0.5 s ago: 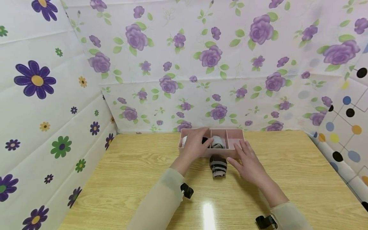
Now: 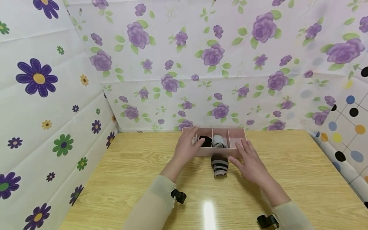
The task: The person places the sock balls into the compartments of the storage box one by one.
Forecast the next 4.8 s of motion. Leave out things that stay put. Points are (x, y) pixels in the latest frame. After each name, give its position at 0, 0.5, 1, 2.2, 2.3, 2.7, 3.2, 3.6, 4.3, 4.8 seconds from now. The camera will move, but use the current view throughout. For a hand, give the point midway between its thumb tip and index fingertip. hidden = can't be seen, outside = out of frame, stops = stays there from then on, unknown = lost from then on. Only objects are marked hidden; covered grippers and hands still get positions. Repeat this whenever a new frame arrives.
left hand: (199, 132) (188, 134) (181, 133) (181, 137) stops

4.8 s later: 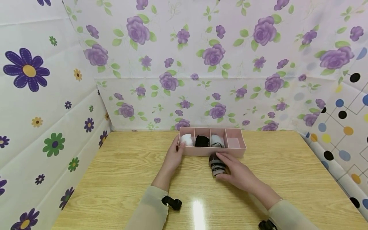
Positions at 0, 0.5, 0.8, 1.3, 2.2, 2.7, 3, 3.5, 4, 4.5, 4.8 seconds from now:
black and gray striped sock ball: (217, 165) (218, 165) (219, 166) (221, 167) (231, 156) (237, 144) (238, 139) (238, 135) (236, 136) stops
right hand: (213, 163) (213, 162) (214, 163) (217, 163) (227, 153) (233, 143) (234, 137) (234, 133) (231, 134) (229, 135) (229, 135)

